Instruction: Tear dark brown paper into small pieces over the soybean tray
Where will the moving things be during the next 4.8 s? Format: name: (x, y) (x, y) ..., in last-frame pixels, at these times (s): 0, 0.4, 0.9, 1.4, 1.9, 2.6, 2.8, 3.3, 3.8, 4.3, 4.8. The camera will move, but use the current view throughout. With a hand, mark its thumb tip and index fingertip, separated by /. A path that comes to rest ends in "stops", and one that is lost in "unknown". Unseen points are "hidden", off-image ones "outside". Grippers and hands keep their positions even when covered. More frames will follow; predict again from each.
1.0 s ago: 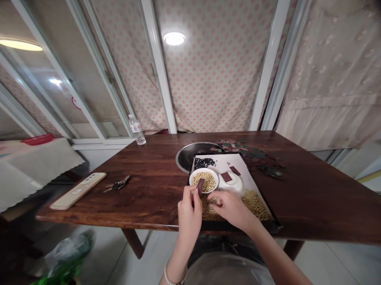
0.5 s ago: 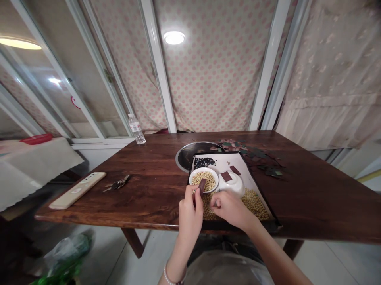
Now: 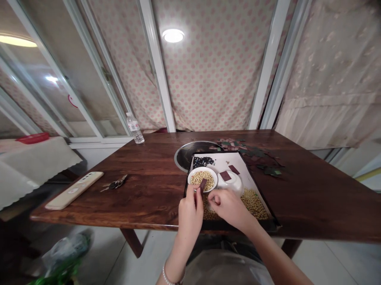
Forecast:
left hand: (199, 191)/(202, 190) (203, 194)/(206, 193) (206, 194)/(209, 194) (201, 193)/(203, 194) (196, 191)/(198, 193) stops
right hand: (213, 201)/(211, 205) (210, 194)/(207, 198) (212, 192)/(210, 195) (218, 185)/(216, 187) (214, 190)/(209, 187) (212, 208)/(193, 212) (216, 211)/(196, 219) (218, 208)/(199, 210) (217, 209)/(198, 211) (216, 210)/(198, 213) (216, 211)/(203, 216)

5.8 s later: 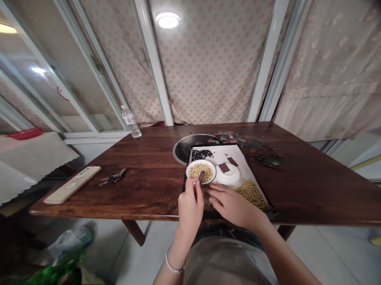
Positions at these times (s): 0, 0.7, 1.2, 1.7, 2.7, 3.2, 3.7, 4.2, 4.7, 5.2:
dark brown paper piece: (201, 177) (201, 177) (201, 178) (190, 180) (187, 181) (191, 180) (205, 180) stops
left hand: (198, 184)/(200, 181) (198, 185)/(200, 182) (197, 186)/(199, 183) (187, 186)/(187, 183) (184, 186)/(185, 186) (189, 185)/(189, 185) (201, 184)/(203, 184) stops
right hand: (211, 199)/(202, 196) (212, 194)/(214, 202) (207, 201)/(201, 205) (208, 203)/(205, 211) (201, 211)/(200, 221) (238, 202)/(244, 213) (241, 201)/(237, 207) (211, 187)/(207, 191) (207, 185)/(202, 189) (210, 185)/(209, 187)

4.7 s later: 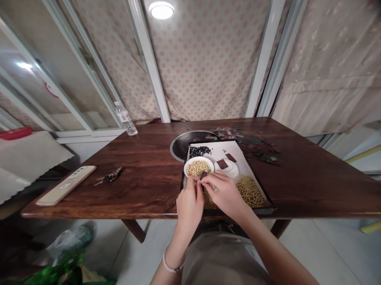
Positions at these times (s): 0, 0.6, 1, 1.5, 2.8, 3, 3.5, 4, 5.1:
dark brown paper piece: (204, 177) (203, 178) (203, 178) (204, 179) (195, 176) (196, 176) (197, 177) (198, 177) (203, 179)
right hand: (206, 182)/(200, 187) (208, 183)/(207, 185) (207, 187)/(208, 189) (209, 186)/(211, 186) (216, 175)/(210, 176) (233, 183)/(226, 180) (233, 196)/(228, 199) (225, 193)/(217, 193) (220, 183)/(213, 182)

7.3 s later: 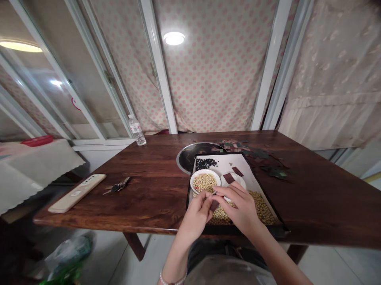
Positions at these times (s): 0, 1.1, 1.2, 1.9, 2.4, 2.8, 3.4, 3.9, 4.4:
dark brown paper piece: (214, 203) (211, 196) (211, 195) (214, 191) (213, 195) (215, 192) (203, 191) (207, 189) (209, 188)
left hand: (216, 196)/(213, 204) (211, 192)/(210, 199) (211, 192)/(210, 199) (208, 197)/(210, 196) (208, 200)/(210, 198) (211, 201)/(212, 201) (200, 198)/(201, 195) (203, 198)/(204, 195) (203, 197)/(205, 195)
right hand: (217, 196)/(211, 190) (219, 194)/(218, 183) (219, 193)/(220, 180) (219, 196)/(221, 188) (218, 200)/(218, 196) (223, 190)/(226, 190) (223, 182)/(222, 183) (231, 197)/(232, 200) (228, 204)/(229, 208)

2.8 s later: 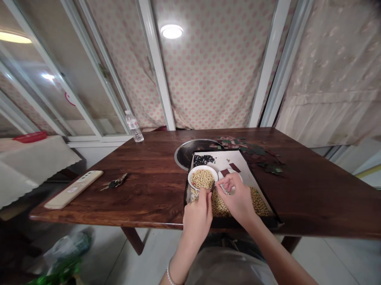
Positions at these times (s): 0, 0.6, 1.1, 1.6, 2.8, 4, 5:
dark brown paper piece: (212, 188) (200, 186) (204, 185) (206, 184) (207, 184) (208, 189) (200, 189)
left hand: (208, 196)/(209, 196) (197, 194)/(198, 191) (200, 194)/(201, 191) (200, 193)/(202, 190) (202, 193)/(203, 191) (202, 194)/(205, 195) (195, 195)/(198, 194)
right hand: (220, 186)/(222, 186) (219, 178)/(219, 179) (227, 193)/(228, 195) (224, 199)/(225, 203) (229, 200)/(227, 203) (211, 194)/(208, 195) (225, 188)/(221, 186)

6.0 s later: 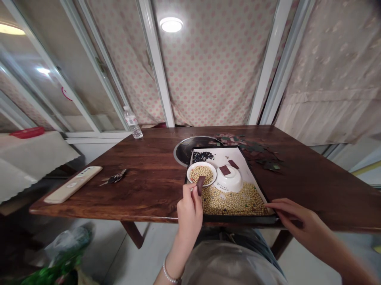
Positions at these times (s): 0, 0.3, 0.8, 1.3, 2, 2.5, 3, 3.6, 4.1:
dark brown paper piece: (200, 184) (200, 184) (202, 184) (204, 184) (207, 183) (209, 184) (207, 184) (204, 185) (211, 187)
left hand: (196, 191)/(197, 189) (196, 190)/(197, 189) (197, 190)/(198, 188) (199, 190)/(201, 189) (202, 190)/(202, 188) (203, 189)/(205, 188) (201, 189)/(203, 188) (199, 188)/(201, 191) (205, 189)/(207, 197)
right hand: (276, 214)/(264, 206) (274, 218)/(267, 215) (276, 216)/(267, 217) (274, 218)/(266, 219) (228, 199)/(224, 205) (227, 200)/(225, 206) (227, 199)/(225, 203) (214, 176)/(209, 176) (214, 191)/(210, 190)

